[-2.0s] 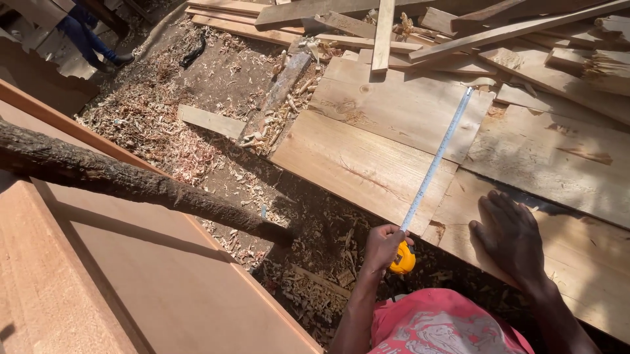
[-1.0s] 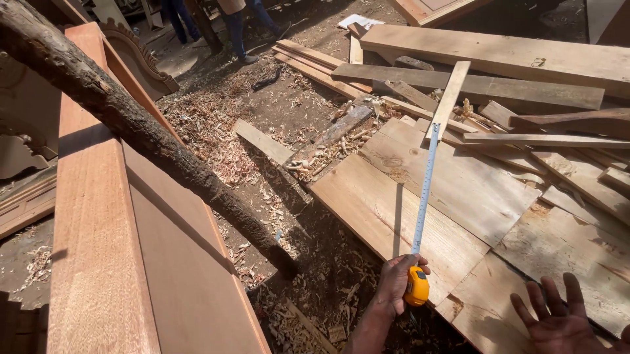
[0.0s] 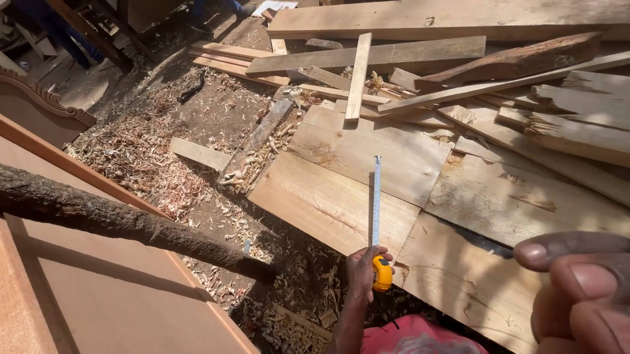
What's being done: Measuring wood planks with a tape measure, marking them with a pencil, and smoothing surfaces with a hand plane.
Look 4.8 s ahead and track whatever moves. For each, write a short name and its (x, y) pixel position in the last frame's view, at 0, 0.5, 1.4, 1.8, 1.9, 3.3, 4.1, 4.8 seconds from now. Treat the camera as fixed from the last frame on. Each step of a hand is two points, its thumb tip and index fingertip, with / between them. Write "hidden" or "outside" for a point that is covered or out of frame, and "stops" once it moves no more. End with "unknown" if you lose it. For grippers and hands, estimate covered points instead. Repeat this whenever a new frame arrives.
yellow tape measure: (381, 274) (379, 275) (381, 280) (383, 278) (383, 280) (386, 279) (389, 276) (431, 327)
left hand: (381, 249)/(386, 253) (376, 248)/(384, 253) (380, 250)/(387, 256) (380, 249)/(386, 254) (380, 249)/(386, 254) (382, 250)/(389, 253) (383, 252)/(390, 254) (441, 296)/(446, 303)

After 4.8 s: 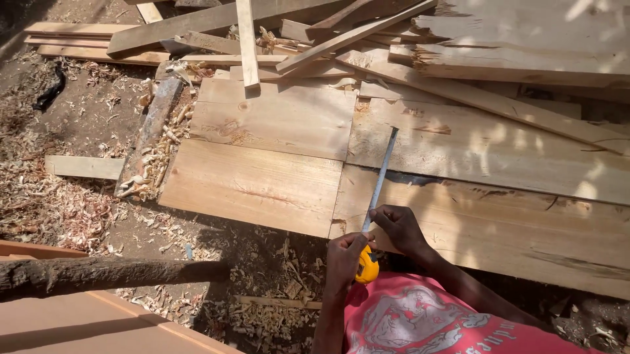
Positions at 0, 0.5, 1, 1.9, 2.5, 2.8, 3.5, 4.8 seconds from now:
yellow tape measure: (366, 265) (361, 272) (350, 272) (426, 277) outside outside outside (620, 161)
left hand: (368, 235)/(375, 239) (371, 246)/(377, 252) (361, 247)/(368, 253) (440, 248)/(443, 260) outside outside outside outside/(614, 145)
right hand: (372, 212)/(371, 223) (441, 156)/(438, 175) (447, 206)/(431, 214) (566, 256)/(569, 245) unknown

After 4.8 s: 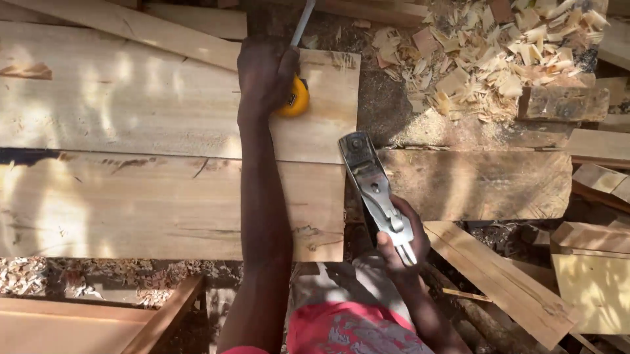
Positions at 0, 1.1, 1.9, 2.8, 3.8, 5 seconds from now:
yellow tape measure: (292, 96) (298, 92) (294, 90) (298, 84) stops
metal hand plane: (379, 197) (371, 182) (366, 141) (359, 109) (361, 113) (372, 117)
wide pale plank: (157, 103) (157, 103) (157, 103) (180, 98) (182, 92) (181, 102)
left hand: (294, 50)/(290, 72) (297, 40)/(299, 64) (294, 42)/(295, 65) (291, 35)/(283, 50) (290, 35)/(288, 54) (293, 34)/(295, 59)
right hand: (381, 233)/(394, 201) (371, 217)/(390, 192) (365, 172)/(380, 146) (366, 138)/(380, 115) (370, 144)/(382, 121) (371, 155)/(384, 131)

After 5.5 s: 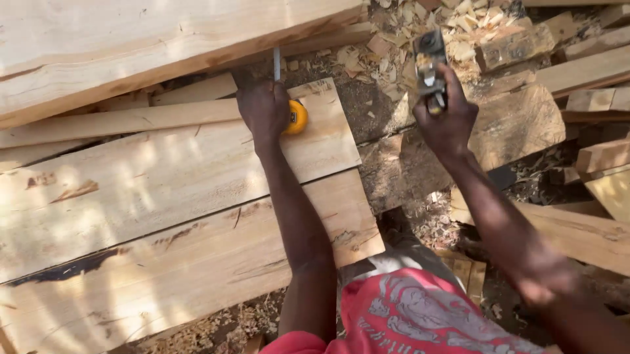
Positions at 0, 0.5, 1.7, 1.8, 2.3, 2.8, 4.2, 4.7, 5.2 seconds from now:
yellow tape measure: (294, 117) hidden (295, 289) (297, 290) (296, 291) (303, 302) (318, 325) (306, 332) (279, 304)
metal hand plane: (431, 69) (431, 112) stops
wide pale plank: (167, 182) (200, 178) (229, 189) (232, 198) (214, 258) outside stops
wide plank with dark edge patch: (187, 270) (187, 270) (227, 255) (229, 255) (218, 258) (217, 260) (205, 272) stops
right hand: (421, 106)/(435, 72) (357, 192)/(363, 167) (349, 153)/(365, 146) (349, 153)/(365, 146) (352, 155)/(363, 149) (366, 164)/(370, 156) (326, 198)/(334, 209) unknown

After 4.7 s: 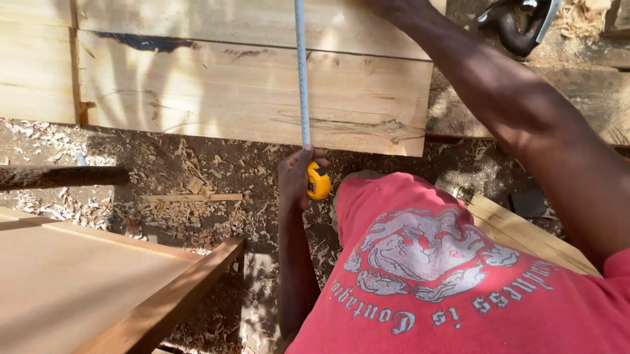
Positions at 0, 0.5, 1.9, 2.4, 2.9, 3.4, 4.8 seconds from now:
yellow tape measure: (318, 181) (307, 148) (297, 196) (304, 192) (305, 194) (341, 173) (601, 145)
left hand: (308, 146)/(323, 154) (299, 115)/(312, 123) (295, 165)/(304, 162) (301, 163)/(308, 157) (303, 166)/(310, 159) (346, 138)/(356, 148) (598, 113)/(562, 111)

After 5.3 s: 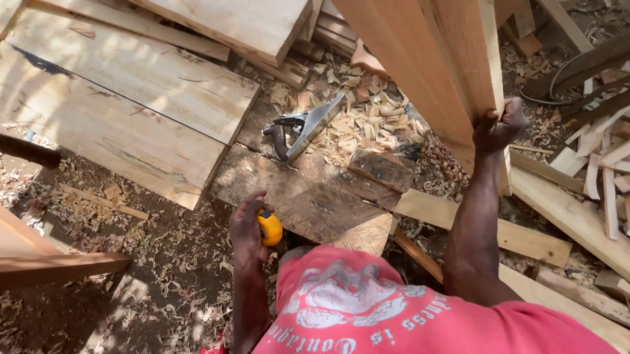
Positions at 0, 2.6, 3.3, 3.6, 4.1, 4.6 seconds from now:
yellow tape measure: (269, 228) (326, 233) (338, 218) (341, 219) (339, 220) (297, 249)
long thick reddish timber: (448, 79) (379, 79) (360, 82) (350, 77) (351, 59) (390, 77)
left hand: (262, 200)/(264, 192) (339, 205)/(340, 205) (353, 194)/(356, 191) (355, 195)/(358, 193) (360, 206)/(344, 173) (314, 239)/(294, 188)
right hand: (493, 114)/(499, 117) (476, 134)/(467, 142) (472, 141)/(463, 150) (474, 142)/(463, 149) (470, 146)/(481, 147) (312, 221)/(315, 214)

